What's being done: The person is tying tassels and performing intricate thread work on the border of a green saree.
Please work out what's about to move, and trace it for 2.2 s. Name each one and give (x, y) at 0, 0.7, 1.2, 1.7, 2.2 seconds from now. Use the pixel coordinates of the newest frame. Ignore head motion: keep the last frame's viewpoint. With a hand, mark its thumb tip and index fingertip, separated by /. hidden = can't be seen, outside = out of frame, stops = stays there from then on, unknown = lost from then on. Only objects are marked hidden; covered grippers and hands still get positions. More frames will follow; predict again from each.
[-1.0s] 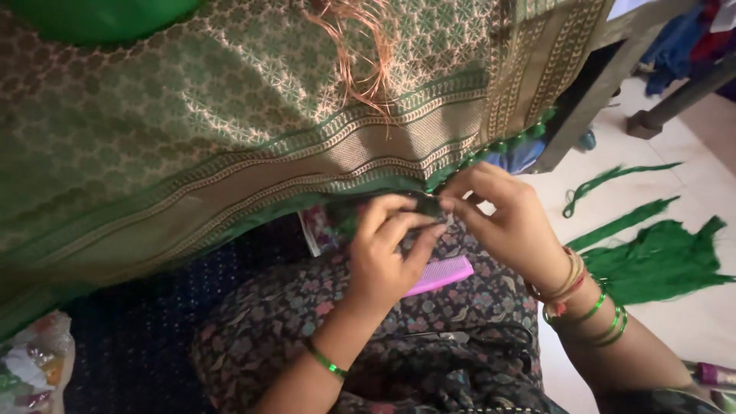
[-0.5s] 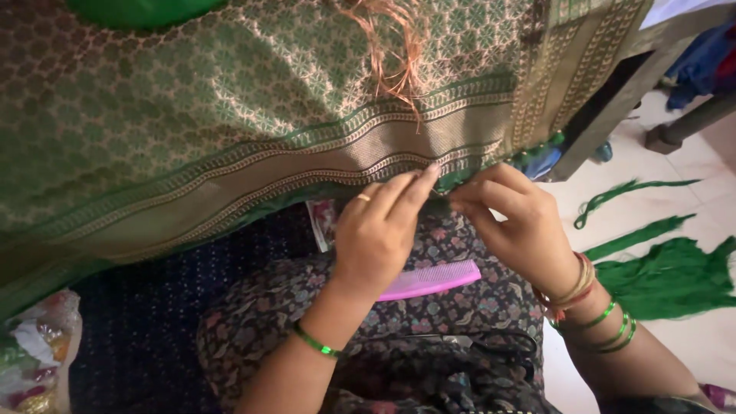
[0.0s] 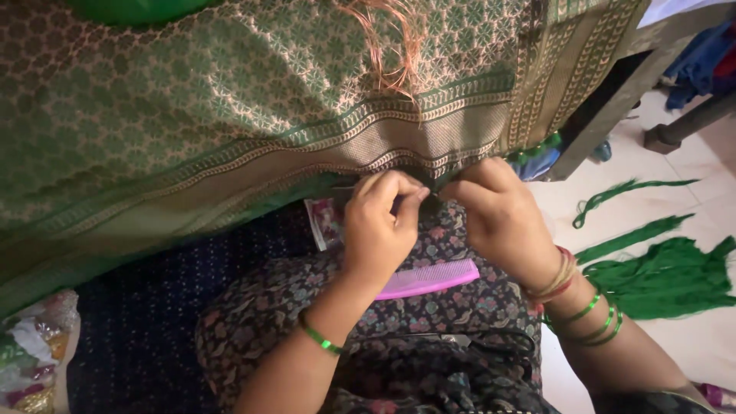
thin copper thread strand: (438, 195) (450, 192) (433, 193) (445, 208) (446, 210)
left hand: (423, 186)/(413, 190) (436, 200)/(438, 192) (427, 203)/(427, 202) (437, 209)/(434, 208) (439, 215)/(435, 210)
right hand: (470, 203)/(441, 188) (465, 210)/(456, 202) (446, 201)/(439, 189) (458, 210)/(454, 194) (457, 222)/(452, 205)

